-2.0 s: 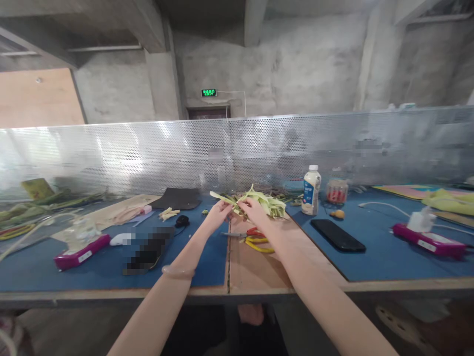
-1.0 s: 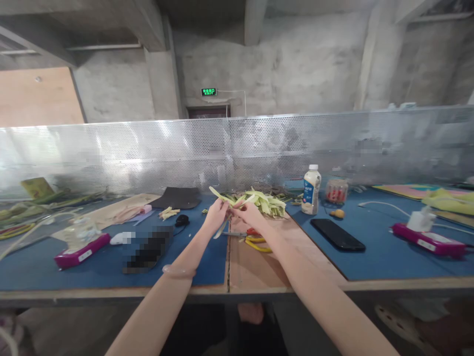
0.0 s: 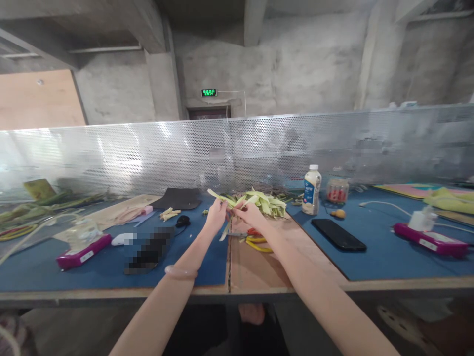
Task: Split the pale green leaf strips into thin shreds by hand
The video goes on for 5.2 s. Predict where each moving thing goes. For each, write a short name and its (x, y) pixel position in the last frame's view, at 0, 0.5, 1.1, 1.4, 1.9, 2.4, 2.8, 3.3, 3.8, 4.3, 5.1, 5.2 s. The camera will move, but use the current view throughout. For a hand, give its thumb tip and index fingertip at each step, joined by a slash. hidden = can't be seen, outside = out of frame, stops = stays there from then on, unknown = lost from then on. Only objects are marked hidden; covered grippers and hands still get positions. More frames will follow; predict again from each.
left hand: (227, 202)/(227, 205) (232, 202)/(234, 207) (233, 204)/(236, 208) (232, 205)/(235, 209) (232, 205)/(235, 210) (236, 209)/(236, 210) (238, 214)/(237, 214) (237, 214)/(234, 212) (236, 213)/(236, 210) (236, 210)/(233, 209) (233, 206)/(229, 205) (233, 206)/(229, 204)
right hand: (233, 210)/(235, 211) (234, 206)/(235, 205) (235, 205)/(235, 206) (235, 206)/(235, 207) (234, 206)/(235, 208) (239, 202)/(240, 203) (241, 200)/(241, 201) (239, 205)/(241, 195) (239, 206)/(241, 196) (238, 206)/(239, 199) (232, 210)/(232, 205) (232, 209)/(233, 206)

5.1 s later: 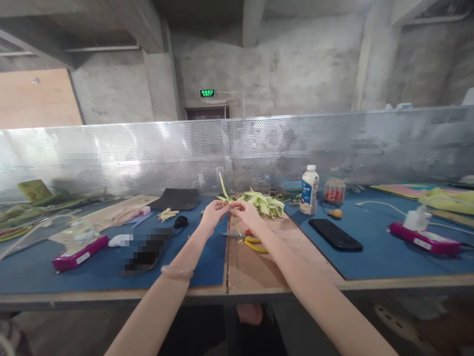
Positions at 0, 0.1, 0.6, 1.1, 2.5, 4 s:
right hand: (230, 210)/(231, 206) (231, 209)/(231, 206) (233, 207)/(232, 207) (234, 208)/(230, 206) (237, 203)/(236, 201) (235, 203)/(235, 205)

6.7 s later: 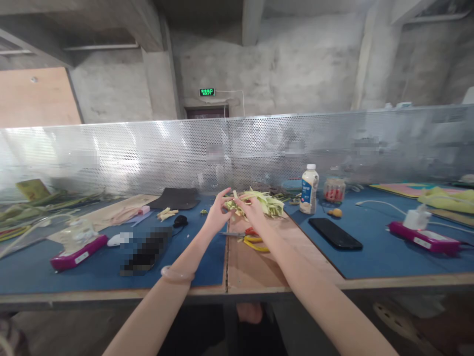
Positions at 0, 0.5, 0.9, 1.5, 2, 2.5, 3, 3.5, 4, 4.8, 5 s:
left hand: (236, 211)/(231, 190) (234, 212)/(236, 197) (236, 212)/(235, 196) (237, 214)/(237, 199) stops
right hand: (236, 198)/(238, 200) (235, 198)/(237, 199) (245, 193)/(243, 187) (242, 199)/(234, 189) (240, 204)/(230, 195) (237, 205)/(227, 200) (236, 207)/(226, 202) (232, 208)/(225, 203) (232, 208)/(228, 209) stops

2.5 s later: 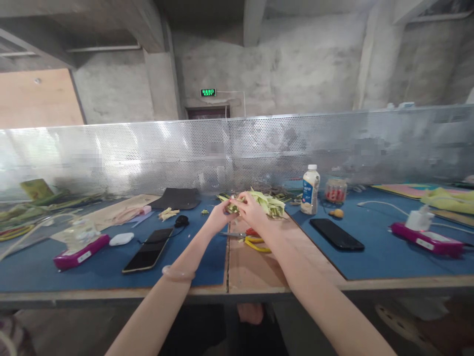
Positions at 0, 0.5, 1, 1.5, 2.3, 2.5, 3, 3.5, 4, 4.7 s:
right hand: (238, 205)/(228, 200) (237, 207)/(227, 202) (233, 208)/(226, 203) (233, 208)/(229, 209) (234, 207)/(229, 207) (234, 206)/(231, 207) (235, 203)/(241, 202) (237, 201)/(237, 201) (235, 203)/(239, 202) (251, 191)/(249, 194)

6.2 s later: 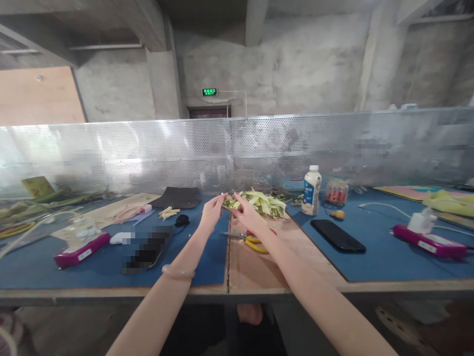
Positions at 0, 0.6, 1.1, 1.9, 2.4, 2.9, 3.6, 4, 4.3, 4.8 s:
left hand: (224, 197)/(227, 194) (220, 196)/(223, 194) (220, 198)/(221, 195) (222, 204)/(225, 192) (222, 209)/(226, 192) (221, 211)/(226, 192) (223, 198)/(217, 192) (221, 198)/(220, 200) (217, 197)/(215, 199) (230, 202)/(230, 204)
right hand: (232, 208)/(232, 192) (229, 213)/(229, 193) (234, 214)/(232, 192) (244, 212)/(240, 191) (245, 214)/(242, 193) (248, 215)/(240, 194) (243, 215)/(235, 192) (242, 217)/(233, 195) (241, 218)/(233, 195) (240, 212)/(232, 196)

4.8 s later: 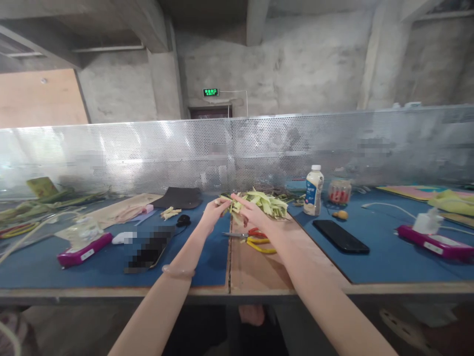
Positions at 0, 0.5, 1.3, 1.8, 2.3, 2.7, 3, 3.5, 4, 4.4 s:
left hand: (231, 202)/(231, 204) (235, 204)/(235, 207) (239, 215)/(240, 215) (231, 204)/(235, 210) (222, 201)/(226, 207) (215, 199)/(220, 199) (217, 198)/(222, 200) (221, 196)/(224, 195) (235, 207)/(233, 207) (239, 210)/(236, 208)
right hand: (241, 212)/(234, 196) (239, 214)/(233, 196) (239, 204)/(236, 193) (236, 207)/(235, 206) (235, 216)/(234, 217) (238, 214)/(237, 216) (237, 216)/(233, 216) (234, 208)/(230, 208) (241, 200)/(239, 202) (239, 201)/(239, 204)

